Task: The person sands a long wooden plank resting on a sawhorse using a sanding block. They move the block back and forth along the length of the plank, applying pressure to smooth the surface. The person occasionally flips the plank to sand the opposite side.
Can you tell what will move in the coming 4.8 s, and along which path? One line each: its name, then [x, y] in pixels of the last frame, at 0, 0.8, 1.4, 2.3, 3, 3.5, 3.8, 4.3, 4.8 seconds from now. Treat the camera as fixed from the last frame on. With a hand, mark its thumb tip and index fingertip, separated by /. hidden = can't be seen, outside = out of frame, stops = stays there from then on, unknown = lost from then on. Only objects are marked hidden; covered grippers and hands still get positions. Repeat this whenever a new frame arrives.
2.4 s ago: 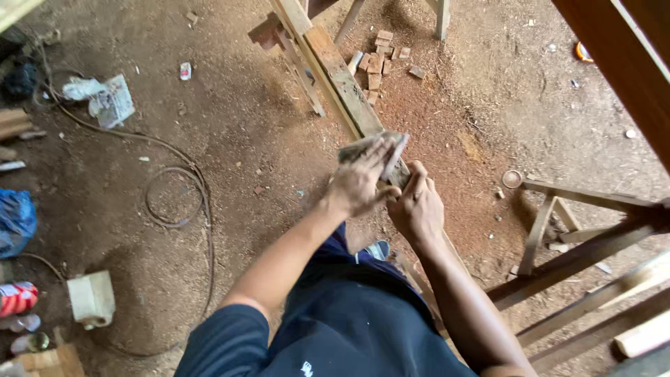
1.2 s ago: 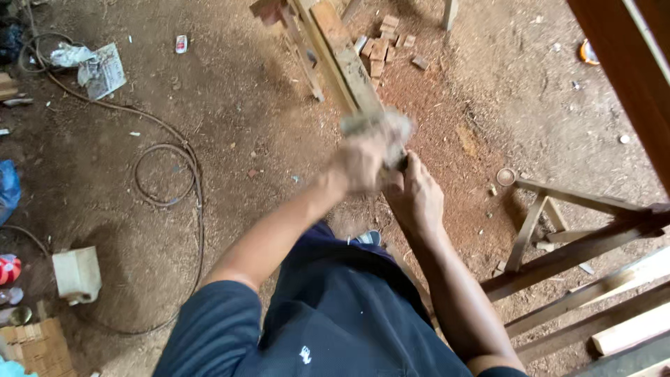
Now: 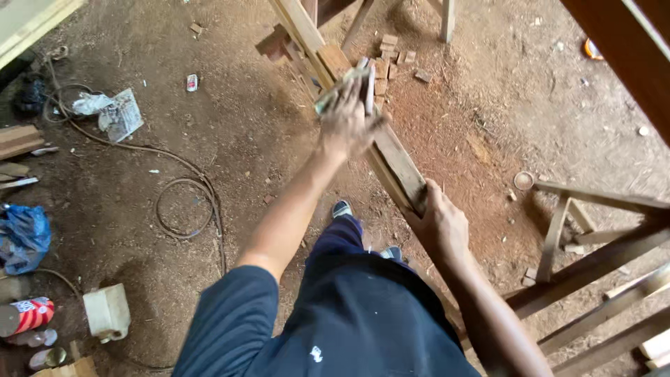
folded sandpaper sanding block: [350, 89] [359, 87] [393, 135] [373, 87] [381, 124] [370, 120] [377, 148] [344, 107] [339, 106]
left hand: [393, 134]/[370, 84] [397, 138]/[382, 83] [398, 187]/[408, 133] [388, 137]/[401, 89] [331, 99]/[336, 103] [337, 69]/[345, 76] [334, 59]/[341, 71] stops
right hand: [401, 207]/[426, 176] [402, 168]/[421, 136] [396, 161]/[433, 127] [382, 182]/[413, 136] [336, 147]/[365, 101] [324, 98]/[379, 83] [349, 128]/[400, 121] [303, 99]/[364, 91] [295, 102]/[358, 92]

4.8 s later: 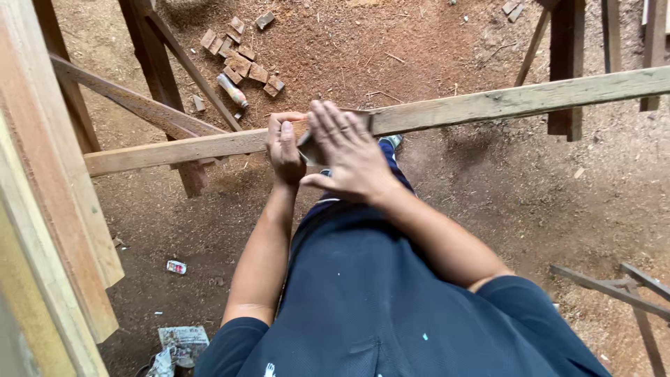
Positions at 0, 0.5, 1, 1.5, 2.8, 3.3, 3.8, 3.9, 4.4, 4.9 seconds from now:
folded sandpaper sanding block: [335, 134] [349, 126] [376, 134] [373, 129] [450, 119] [419, 110] [417, 113] [457, 111] [442, 97] [404, 95]
left hand: [286, 124]/[298, 119] [308, 121]/[310, 112] [339, 98]/[336, 96] [333, 97]/[325, 108] [345, 110]/[319, 115] [329, 110]/[319, 114] [333, 112]/[318, 116] [317, 111]/[319, 116] [345, 121]/[320, 117] [316, 107]/[320, 109]
right hand: [314, 178]/[328, 109] [315, 174]/[337, 104] [371, 139]/[368, 107] [349, 128]/[365, 93] [424, 110]/[435, 74] [393, 97]/[406, 65] [390, 112]/[397, 78] [422, 100]/[441, 64] [399, 87]/[417, 59] [366, 90]/[382, 64]

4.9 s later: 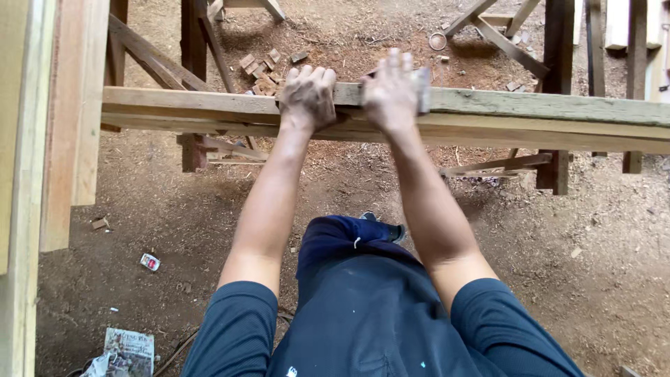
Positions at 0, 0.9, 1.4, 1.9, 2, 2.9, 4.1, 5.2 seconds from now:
folded sandpaper sanding block: [400, 89] [407, 81] [384, 101] [376, 101] [353, 107] [398, 112] [508, 117] [423, 106]
left hand: [320, 86]/[323, 90] [309, 84]/[314, 91] [305, 87]/[308, 91] [304, 89]/[307, 92] [308, 85]/[306, 86] [297, 91]/[303, 94] [303, 95]/[303, 93] [297, 92]/[302, 94]
right hand: [366, 76]/[385, 60] [371, 81]/[379, 69] [357, 102]/[368, 69] [345, 108]/[368, 71] [310, 130]/[339, 80] [349, 147]/[380, 86] [468, 114]/[472, 90] [421, 120]/[417, 98]

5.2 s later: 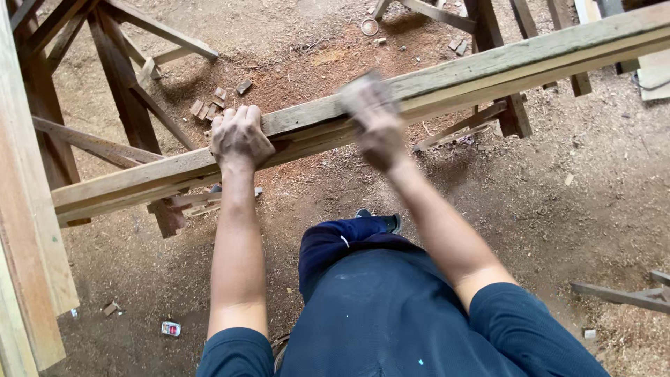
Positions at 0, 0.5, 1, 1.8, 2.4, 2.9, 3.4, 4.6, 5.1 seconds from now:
folded sandpaper sanding block: [365, 96] [363, 99] [398, 82] [418, 81] [448, 80] [404, 87] [338, 105] [370, 96] [353, 103]
left hand: [248, 126]/[254, 126] [252, 121]/[255, 125] [241, 129]/[249, 129] [237, 131]/[245, 128] [240, 129]/[247, 128] [236, 130]/[243, 129] [253, 122]/[246, 130] [268, 157]/[235, 125] [270, 158]/[236, 133]
right hand: [368, 110]/[356, 92] [365, 108]/[348, 84] [383, 98]/[373, 80] [408, 94]/[391, 79] [428, 93]/[424, 64] [394, 101]/[374, 78] [346, 117]/[325, 102] [345, 116]/[330, 89] [327, 114]/[321, 94]

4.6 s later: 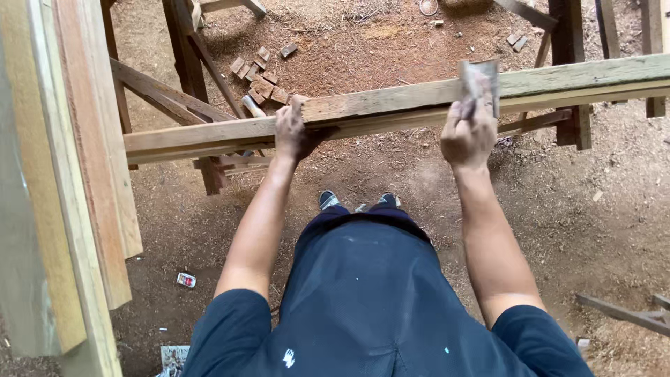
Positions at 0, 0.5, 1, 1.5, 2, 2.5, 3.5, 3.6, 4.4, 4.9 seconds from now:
folded sandpaper sanding block: [479, 86] [464, 91] [434, 92] [403, 89] [302, 103] [298, 112] [287, 88] [295, 138] [360, 63] [353, 64]
left hand: [342, 132]/[317, 95] [344, 133]/[314, 103] [338, 133]/[310, 102] [334, 130]/[304, 102] [322, 115]/[314, 101] [314, 115]/[307, 103] [308, 98]/[309, 97] [312, 98]/[311, 98] [272, 80]/[293, 81] [302, 114]/[291, 83]
right hand: [443, 102]/[436, 72] [430, 98]/[429, 76] [406, 104]/[397, 78] [385, 107]/[370, 85] [300, 125]/[287, 101] [296, 142]/[287, 111] [281, 118]/[282, 86] [297, 163]/[295, 132] [351, 81]/[348, 47] [339, 92]/[336, 65]

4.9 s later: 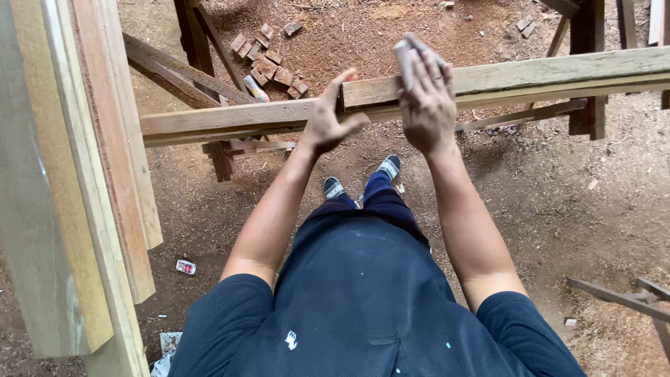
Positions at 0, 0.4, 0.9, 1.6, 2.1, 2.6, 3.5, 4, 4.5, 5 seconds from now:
folded sandpaper sanding block: [419, 60] [363, 98] [354, 79] [353, 96] [461, 76] [578, 77] [661, 96] outside [652, 82] [574, 93]
left hand: [357, 109]/[344, 75] [363, 111]/[364, 88] [369, 111]/[359, 82] [351, 82]/[363, 88] [368, 116]/[352, 87] [368, 125]/[352, 96] [440, 160]/[444, 92] [449, 156]/[447, 99] [482, 148]/[494, 95] [485, 97]/[482, 92]
right hand: [400, 89]/[400, 60] [365, 126]/[359, 95] [349, 114]/[350, 84] [362, 118]/[348, 93] [436, 96]/[431, 72] [539, 92]/[552, 53] [618, 110]/[614, 95] [661, 101]/outside [638, 89]/[646, 74] [583, 108]/[582, 94]

